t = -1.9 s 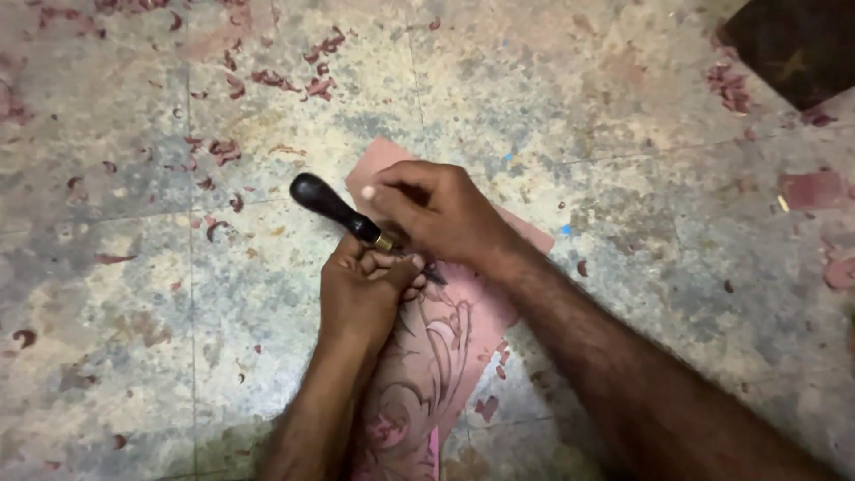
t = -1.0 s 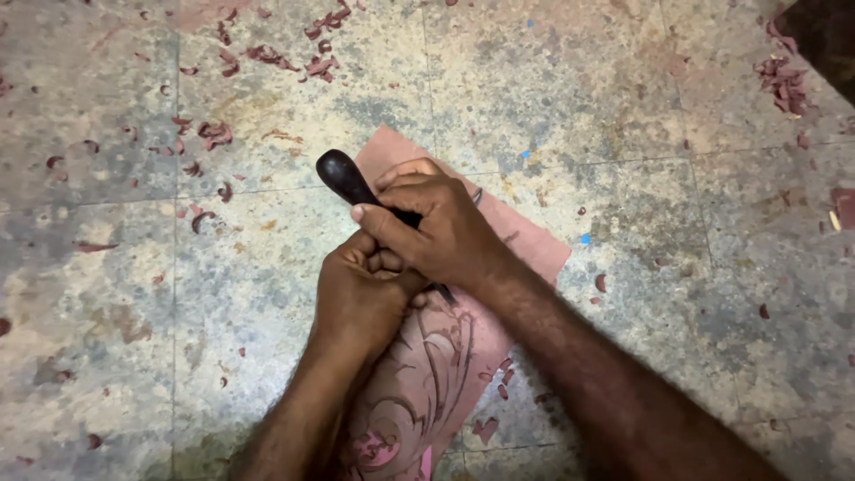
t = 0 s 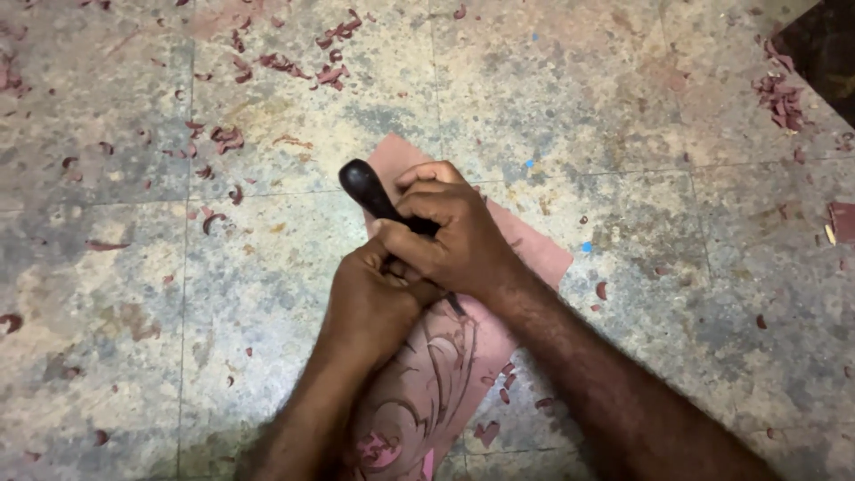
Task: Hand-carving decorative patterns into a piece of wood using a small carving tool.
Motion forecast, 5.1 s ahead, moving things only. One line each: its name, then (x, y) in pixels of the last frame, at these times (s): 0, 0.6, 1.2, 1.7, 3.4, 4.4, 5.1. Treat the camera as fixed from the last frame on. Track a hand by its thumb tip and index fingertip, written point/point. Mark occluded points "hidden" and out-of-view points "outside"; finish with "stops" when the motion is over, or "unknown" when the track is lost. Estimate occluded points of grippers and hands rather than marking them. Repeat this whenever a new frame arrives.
black-handled carving tool: (398, 230) (380, 209) (393, 211) (395, 213) (684, 286) (574, 262) (573, 237)
pink carved wooden panel: (438, 327) (438, 327) (438, 327) (438, 327) (552, 319) (427, 341) (447, 308)
left hand: (448, 278)/(434, 258) (420, 257)/(412, 250) (424, 260)/(418, 252) (433, 259)/(423, 248) (441, 370)/(385, 325) (491, 391)/(463, 311) (478, 334)/(457, 278)
right hand: (383, 232)/(393, 225) (377, 215)/(381, 200) (374, 214)/(384, 217) (377, 221)/(389, 220) (650, 269)/(624, 258) (580, 232)/(559, 244) (578, 202)/(562, 219)

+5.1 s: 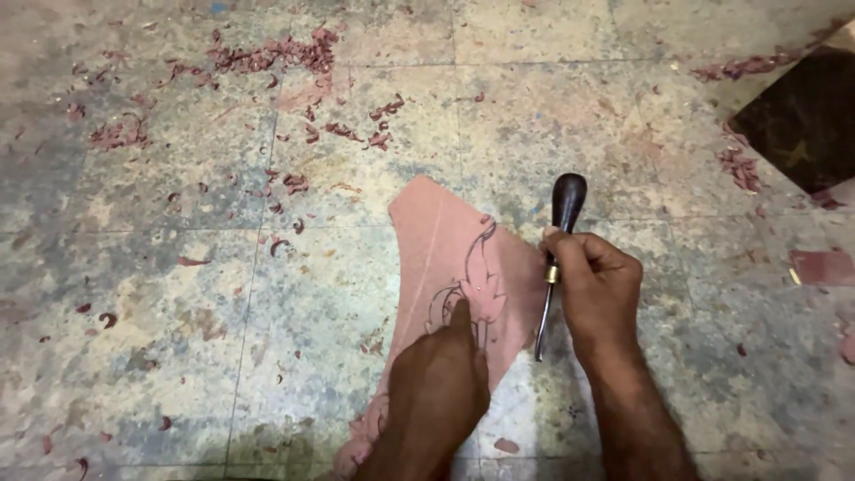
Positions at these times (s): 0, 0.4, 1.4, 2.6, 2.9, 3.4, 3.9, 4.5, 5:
black-handled carving tool: (554, 265) (568, 291) (585, 310) (574, 304) (574, 306) (576, 309) (516, 294) (417, 240) (412, 233)
left hand: (476, 356)/(457, 306) (467, 356)/(467, 330) (484, 351)/(484, 332) (492, 360)/(493, 328) (513, 367)/(493, 318) (541, 392)/(495, 321) (444, 311)/(438, 279) (435, 278)/(432, 265) (425, 274)/(430, 249)
right hand: (556, 234)/(545, 250) (570, 257)/(556, 277) (588, 279)/(571, 298) (580, 271)/(561, 285) (578, 272)/(560, 286) (580, 274)/(564, 285) (517, 267)/(510, 286) (400, 229)/(406, 236) (394, 228)/(398, 219)

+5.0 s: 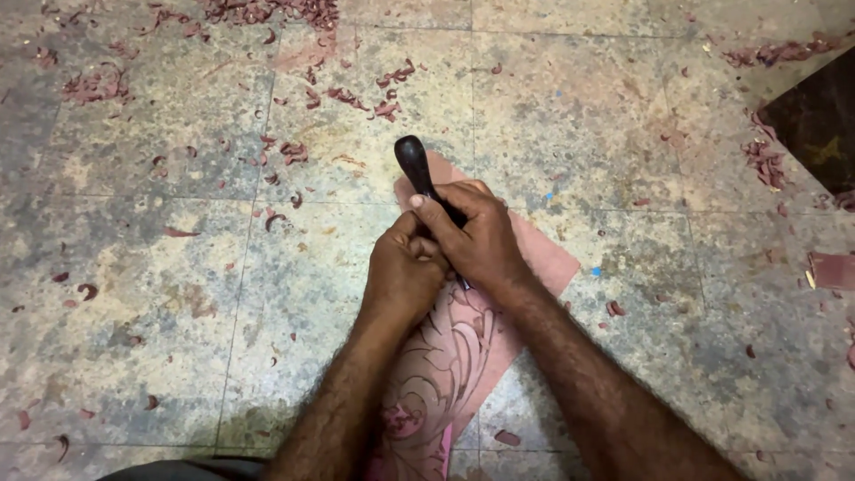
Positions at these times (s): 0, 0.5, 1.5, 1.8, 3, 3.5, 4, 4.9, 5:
black-handled carving tool: (434, 211) (431, 238) (439, 209) (436, 226) (429, 224) (432, 232) (424, 225) (433, 235) (435, 233)
left hand: (444, 253)/(450, 228) (456, 262)/(446, 242) (453, 248)/(447, 222) (458, 256)/(447, 237) (457, 255)/(445, 235) (461, 257)/(450, 242) (452, 254)/(439, 242) (465, 266)/(453, 249) (468, 266)/(455, 246)
right hand: (418, 206)/(421, 197) (412, 234)/(419, 239) (427, 199)/(427, 203) (419, 215)/(424, 217) (420, 227)/(421, 215) (421, 230)/(425, 220) (418, 231)/(422, 213) (422, 236)/(429, 222) (422, 234)/(434, 223)

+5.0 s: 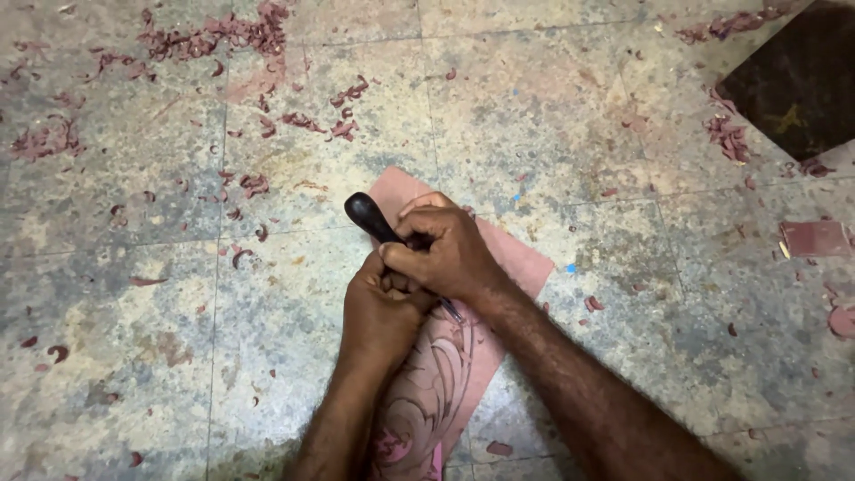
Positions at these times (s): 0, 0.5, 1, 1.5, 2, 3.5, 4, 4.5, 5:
black-handled carving tool: (402, 253) (403, 249) (391, 241) (392, 241) (404, 244) (393, 236) (395, 252) (395, 236) (394, 237)
left hand: (439, 282)/(423, 263) (439, 278)/(426, 260) (421, 270)/(412, 254) (424, 272)/(415, 253) (436, 278)/(421, 265) (408, 270)/(404, 257) (411, 277)/(402, 262) (413, 275)/(406, 265) (415, 275)/(409, 260)
right hand: (389, 254)/(400, 242) (392, 250)/(403, 238) (381, 250)/(389, 228) (382, 250)/(389, 232) (389, 238)/(403, 237) (381, 236)/(386, 231) (379, 250)/(390, 249) (383, 235)/(388, 231) (382, 234)/(387, 227)

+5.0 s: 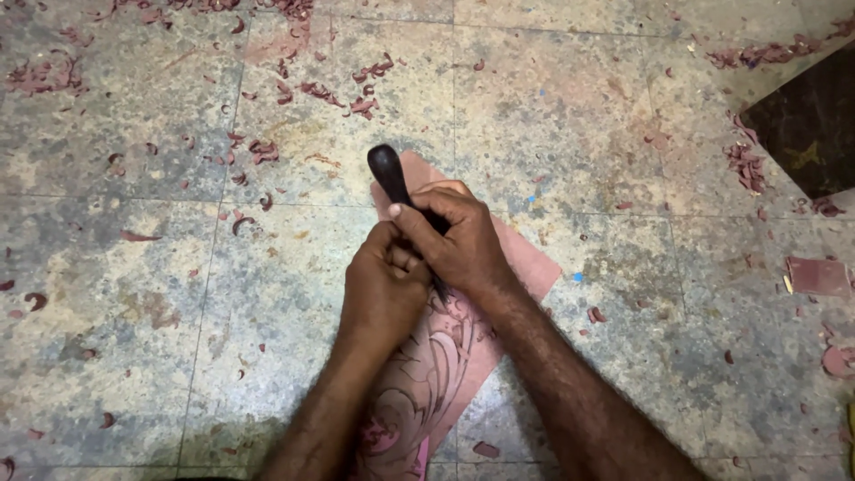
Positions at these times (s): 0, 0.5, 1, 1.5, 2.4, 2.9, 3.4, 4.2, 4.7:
black-handled carving tool: (407, 220) (413, 223) (408, 240) (406, 247) (408, 228) (423, 238) (402, 221) (405, 220) (405, 228)
left hand: (425, 263)/(420, 247) (424, 259)/(420, 250) (426, 267)/(417, 252) (433, 275)/(420, 258) (434, 261)/(427, 246) (452, 283)/(439, 265) (430, 258)/(420, 240) (426, 259)/(419, 236) (431, 261)/(423, 245)
right hand: (397, 216)/(401, 209) (403, 214)/(409, 212) (391, 238)/(398, 244) (391, 245)/(403, 241) (395, 230)/(405, 216) (400, 231)/(409, 236) (394, 213)/(394, 213) (398, 217)/(401, 207) (394, 221)/(403, 220)

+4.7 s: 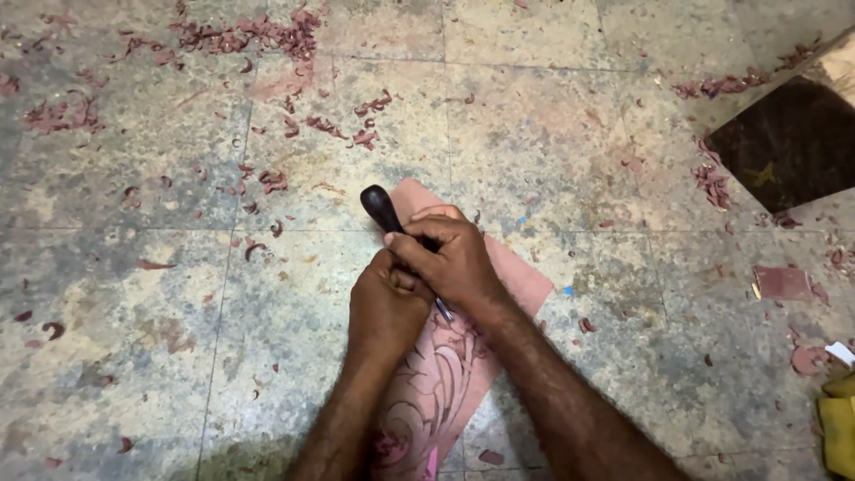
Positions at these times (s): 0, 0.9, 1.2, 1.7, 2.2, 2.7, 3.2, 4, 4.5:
left hand: (430, 281)/(422, 265) (432, 273)/(424, 267) (430, 278)/(422, 270) (427, 278)/(420, 265) (430, 277)/(424, 271) (433, 277)/(428, 262) (440, 283)/(432, 264) (448, 293)/(441, 273) (438, 277)/(435, 265)
right hand: (394, 243)/(402, 243) (399, 245)/(406, 237) (400, 247)/(405, 238) (391, 254)/(394, 243) (396, 252)/(405, 241) (397, 252)/(404, 237) (402, 258)/(405, 240) (410, 259)/(418, 253) (402, 256)/(410, 239)

